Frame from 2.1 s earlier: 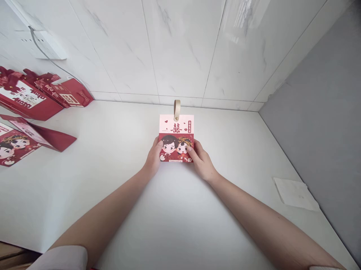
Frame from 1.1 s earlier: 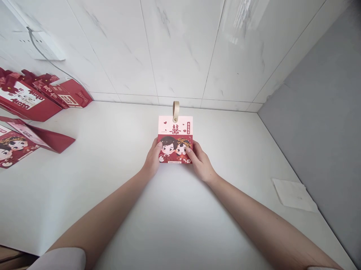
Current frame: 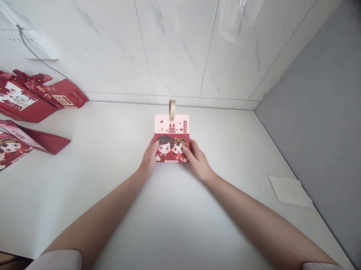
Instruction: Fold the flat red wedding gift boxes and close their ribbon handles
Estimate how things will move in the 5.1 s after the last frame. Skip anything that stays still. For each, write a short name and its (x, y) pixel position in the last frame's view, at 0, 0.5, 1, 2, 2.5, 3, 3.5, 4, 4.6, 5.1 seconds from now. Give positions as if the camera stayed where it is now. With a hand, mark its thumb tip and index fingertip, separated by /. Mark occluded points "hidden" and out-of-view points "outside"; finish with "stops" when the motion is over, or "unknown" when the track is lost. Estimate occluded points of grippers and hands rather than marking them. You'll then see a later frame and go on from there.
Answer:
red gift box with cartoon couple and tan handle: (172, 140) (172, 140) (172, 141) (172, 140) (172, 141) (172, 140) (171, 141) (179, 141) (180, 140) (177, 126)
left hand: (159, 140)/(165, 135) (159, 140)/(165, 135) (159, 140)/(165, 134) (159, 140)/(165, 134) (159, 140)/(164, 134) (159, 140)/(165, 134) (155, 137)/(154, 129) (162, 146)/(172, 142) (165, 147)/(166, 135) (164, 146)/(165, 131)
right hand: (185, 146)/(183, 138) (184, 146)/(183, 138) (184, 146)/(183, 139) (184, 146)/(183, 139) (184, 146)/(183, 139) (184, 146)/(183, 139) (179, 161)/(188, 132) (187, 145)/(180, 144) (180, 152)/(178, 145) (190, 150)/(183, 139)

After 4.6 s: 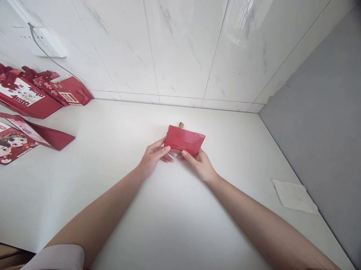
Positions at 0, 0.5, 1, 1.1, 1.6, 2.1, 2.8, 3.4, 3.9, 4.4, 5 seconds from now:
red gift box with cartoon couple and tan handle: (184, 140) (181, 126) (177, 133) (177, 135) (181, 145) (180, 154) (180, 147) (180, 137) (181, 132) (182, 142) (178, 138)
left hand: (169, 147)/(170, 135) (168, 146)/(169, 131) (170, 146)/(177, 137) (168, 145)/(174, 137) (174, 155)/(174, 154) (178, 163)/(171, 157) (173, 152)/(178, 147) (164, 141)/(163, 148) (157, 138)/(167, 137) (155, 138)/(173, 138) (174, 154)/(169, 131)
right hand: (184, 152)/(181, 145) (194, 150)/(188, 140) (188, 157)/(181, 156) (188, 158)/(184, 157) (177, 161)/(191, 133) (186, 158)/(182, 141) (188, 151)/(183, 140) (187, 149)/(191, 137) (190, 147)/(197, 136) (192, 147)/(197, 134) (182, 167)/(177, 148)

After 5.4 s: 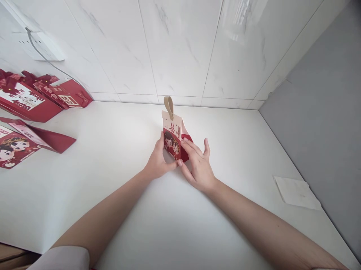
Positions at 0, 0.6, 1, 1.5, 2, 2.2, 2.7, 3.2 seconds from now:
red gift box with cartoon couple and tan handle: (175, 140) (184, 146) (185, 149) (186, 160) (181, 162) stops
left hand: (180, 161)/(165, 130) (180, 162)/(167, 131) (190, 159)/(178, 126) (185, 143)/(183, 145) (176, 146)/(174, 151) (176, 145)/(175, 150) (175, 147)/(171, 153) (165, 153)/(157, 152)
right hand: (181, 161)/(179, 141) (192, 161)/(202, 144) (200, 140)/(215, 120) (194, 141)/(176, 139) (214, 146)/(205, 146) (218, 144)/(214, 147) (206, 142)/(202, 146) (186, 150)/(195, 152)

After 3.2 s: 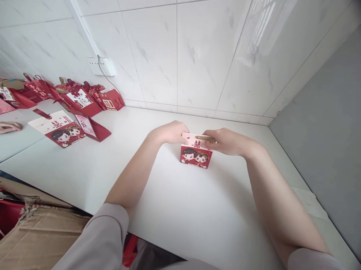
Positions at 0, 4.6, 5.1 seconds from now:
right hand: (203, 143)/(210, 147) (236, 128)/(235, 126) (186, 149)/(184, 143)

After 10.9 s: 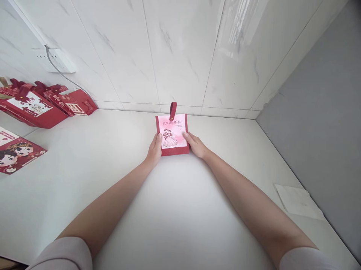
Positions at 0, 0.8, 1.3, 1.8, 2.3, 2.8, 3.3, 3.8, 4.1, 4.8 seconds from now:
red gift box with pink panel and red handle: (173, 135) (173, 136) (173, 135) (173, 135) (171, 134) (176, 136) (180, 138) (176, 132) (172, 134) (171, 124)
right hand: (184, 133)/(178, 134) (184, 133)/(177, 133) (184, 133)/(178, 132) (184, 133)/(178, 134) (189, 130)/(178, 137) (187, 129)/(171, 130) (194, 125)/(174, 132) (180, 137)/(173, 133) (180, 138)/(179, 124) (178, 141)/(179, 123)

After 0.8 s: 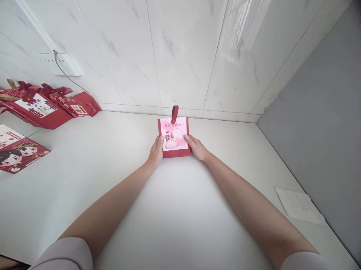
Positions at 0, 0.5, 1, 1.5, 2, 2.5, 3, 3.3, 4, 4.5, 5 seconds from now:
red gift box with pink panel and red handle: (174, 137) (174, 137) (175, 137) (172, 135) (177, 137) (181, 139) (178, 134) (174, 135) (173, 126) (172, 124) (181, 135)
right hand: (185, 134)/(179, 135) (186, 134)/(179, 134) (185, 135)/(179, 135) (190, 132)/(179, 139) (188, 131)/(172, 132) (196, 127)/(175, 134) (181, 138)/(175, 135) (182, 140)/(180, 125) (180, 142)/(180, 125) (176, 147)/(169, 135) (181, 141)/(193, 121)

